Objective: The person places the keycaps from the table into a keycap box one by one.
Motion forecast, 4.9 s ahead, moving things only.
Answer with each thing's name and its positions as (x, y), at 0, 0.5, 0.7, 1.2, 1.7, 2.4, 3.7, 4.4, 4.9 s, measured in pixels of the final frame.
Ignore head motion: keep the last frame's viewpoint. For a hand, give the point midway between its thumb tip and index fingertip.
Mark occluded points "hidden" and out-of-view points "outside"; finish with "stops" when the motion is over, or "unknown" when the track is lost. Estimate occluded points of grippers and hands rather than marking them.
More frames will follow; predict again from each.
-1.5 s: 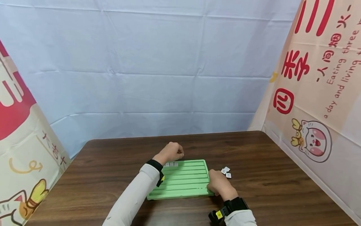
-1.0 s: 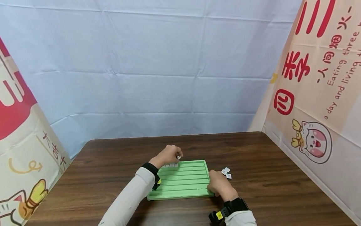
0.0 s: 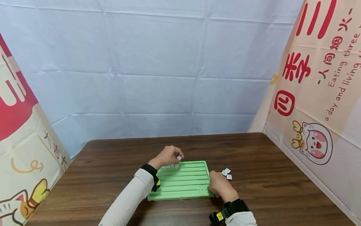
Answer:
small white keycap: (179, 158) (180, 160) (181, 162) stops
left hand: (185, 159) (185, 161) (186, 162) (186, 165) (186, 165) (186, 165) (178, 163) (166, 164) (158, 171)

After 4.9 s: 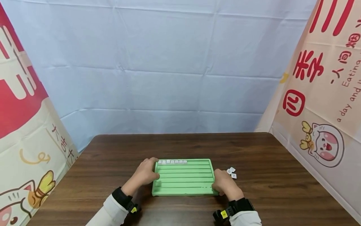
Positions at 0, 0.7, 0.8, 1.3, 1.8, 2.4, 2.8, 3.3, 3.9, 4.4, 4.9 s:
left hand: (163, 167) (160, 176) (159, 178) stops
right hand: (220, 184) (220, 185) (220, 184) (220, 185) (221, 185) (220, 185) (220, 185) (222, 178) (224, 173) (230, 170) (230, 171)

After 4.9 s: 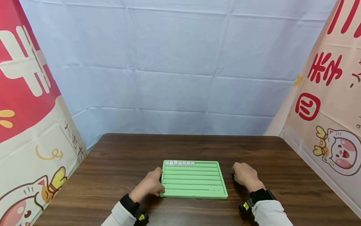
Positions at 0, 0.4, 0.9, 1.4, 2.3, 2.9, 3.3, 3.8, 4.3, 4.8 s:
small white keycap: hidden hidden hidden (236, 169) (228, 173) (226, 172) (225, 170) (224, 170) (223, 170) (220, 169)
right hand: (238, 174) (239, 177) (238, 175) (239, 171) (230, 173) (228, 173) (226, 170) (226, 171) (224, 169) (223, 169)

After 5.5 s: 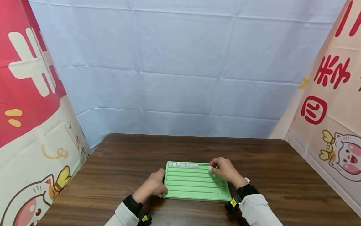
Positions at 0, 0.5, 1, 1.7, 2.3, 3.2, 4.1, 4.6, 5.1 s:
small white keycap: (211, 168) (203, 166) stops
right hand: (214, 168) (207, 166) (204, 167) (203, 167) (204, 166) (230, 172) (247, 177) (252, 180) unknown

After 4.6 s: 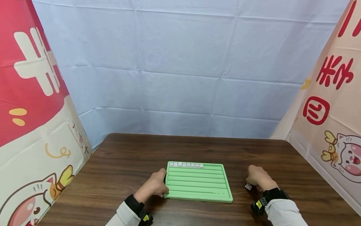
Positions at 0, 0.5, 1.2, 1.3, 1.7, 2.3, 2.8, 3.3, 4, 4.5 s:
small white keycap: hidden hidden hidden hidden hidden (234, 167) (230, 170) (219, 166) (208, 166) (206, 166)

